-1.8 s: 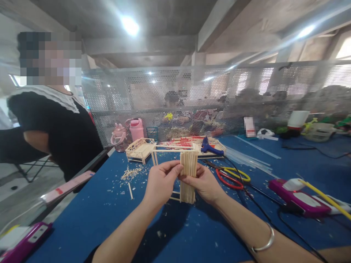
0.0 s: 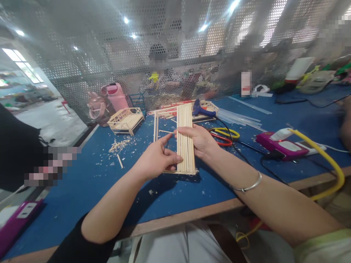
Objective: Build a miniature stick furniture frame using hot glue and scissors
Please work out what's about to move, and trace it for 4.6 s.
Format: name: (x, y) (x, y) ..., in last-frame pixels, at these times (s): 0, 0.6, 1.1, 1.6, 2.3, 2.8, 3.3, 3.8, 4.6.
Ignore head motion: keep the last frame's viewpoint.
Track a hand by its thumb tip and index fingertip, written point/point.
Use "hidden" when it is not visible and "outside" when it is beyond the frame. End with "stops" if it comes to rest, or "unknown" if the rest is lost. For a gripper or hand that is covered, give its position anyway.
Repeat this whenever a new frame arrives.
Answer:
wooden stick frame with slatted panel: (178, 140) (170, 146) (169, 144) (157, 159) (155, 165) (157, 165) (156, 165) (156, 168) (159, 167)
left hand: (182, 158)/(171, 135) (178, 163)/(172, 142) (181, 155)/(177, 148) (158, 168)/(145, 167) (140, 172)/(141, 173) (143, 171)/(143, 173) (146, 170)/(141, 175) (164, 187)/(163, 162) (172, 188)/(163, 168)
right hand: (176, 130)/(179, 129) (169, 132)/(174, 131) (169, 129)/(174, 129) (182, 144)/(180, 156) (191, 147)/(184, 143) (184, 150)/(179, 142) (181, 172)/(176, 166) (182, 173)/(175, 167) (166, 157)/(167, 162)

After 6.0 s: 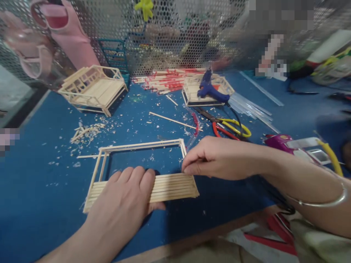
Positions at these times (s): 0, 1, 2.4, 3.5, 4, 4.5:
wooden stick frame with slatted panel: (143, 176) (142, 174) (150, 153) (137, 156) stops
left hand: (158, 201)/(149, 180) (161, 199)/(147, 180) (87, 184)/(85, 177) (100, 187)/(103, 184) (101, 184)/(101, 181) (106, 185)/(105, 179)
right hand: (188, 168)/(189, 179) (184, 171)/(182, 178) (185, 161)/(180, 162) (209, 152)/(200, 152) (198, 144)/(202, 156) (191, 153)/(189, 154)

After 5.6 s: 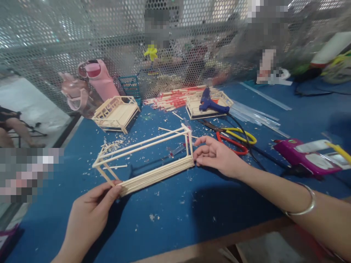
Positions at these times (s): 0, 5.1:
blue hot glue gun: (211, 104) (277, 135)
right hand: (195, 160)/(196, 148) (250, 137)/(247, 112)

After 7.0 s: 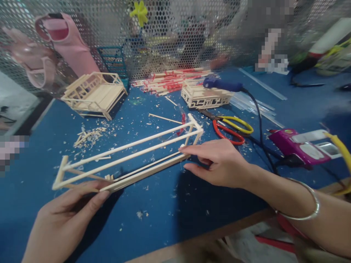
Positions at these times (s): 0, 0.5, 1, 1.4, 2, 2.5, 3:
wooden stick frame with slatted panel: (134, 159) (135, 158) (142, 148) (138, 150) (135, 153) (148, 149) (149, 153)
left hand: (107, 193)/(105, 185) (112, 186)/(107, 181) (131, 201)/(128, 198) (166, 160)/(161, 160) (167, 161)/(165, 161) (56, 175)/(68, 168) (101, 181)/(107, 176)
right hand: (189, 163)/(182, 156) (190, 160)/(191, 158) (191, 164)/(190, 162) (189, 163)/(192, 163) (188, 164)/(190, 163) (183, 170)/(189, 163) (182, 168)/(187, 160)

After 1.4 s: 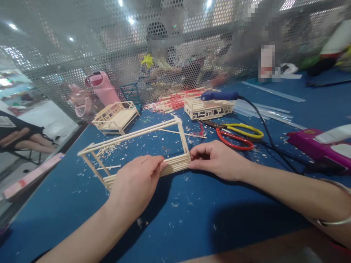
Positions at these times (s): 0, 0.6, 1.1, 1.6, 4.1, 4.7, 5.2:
wooden stick frame with slatted panel: (140, 153) (138, 157) (151, 155) (150, 157) (134, 144) (149, 146) (149, 146)
left hand: (164, 163)/(162, 165) (165, 164)/(166, 166) (80, 169)/(88, 167) (109, 179)/(116, 177) (91, 167)/(100, 165) (120, 157)/(120, 159) (121, 160)/(119, 161)
right hand: (187, 166)/(192, 167) (186, 168)/(191, 168) (181, 173)/(190, 169) (182, 173)/(189, 167) unknown

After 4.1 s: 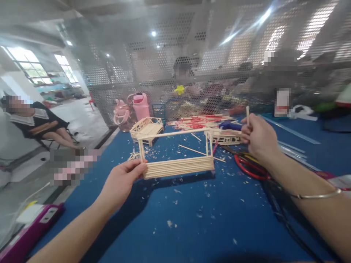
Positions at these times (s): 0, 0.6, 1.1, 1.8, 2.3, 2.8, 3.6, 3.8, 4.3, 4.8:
wooden stick frame with slatted panel: (175, 155) (181, 158) (181, 158) (180, 159) (181, 159) (194, 165) (185, 162) (177, 160) (176, 161) (181, 167)
blue hot glue gun: (230, 126) (230, 126) (230, 126) (230, 126) (230, 126) (230, 126) (230, 126) (229, 121) (259, 103) (221, 221)
short wooden stick: hidden (227, 158) (225, 158) (227, 157) (239, 161) (247, 122) (261, 103) hidden hidden hidden
left hand: (147, 166)/(147, 166) (163, 163)/(156, 164) (163, 165)/(156, 165) (160, 166)/(155, 165) (161, 171)/(157, 170) (164, 180)/(163, 174) (159, 166)/(161, 171) (153, 163)/(154, 168) (153, 164)/(155, 168) (159, 179)/(167, 177)

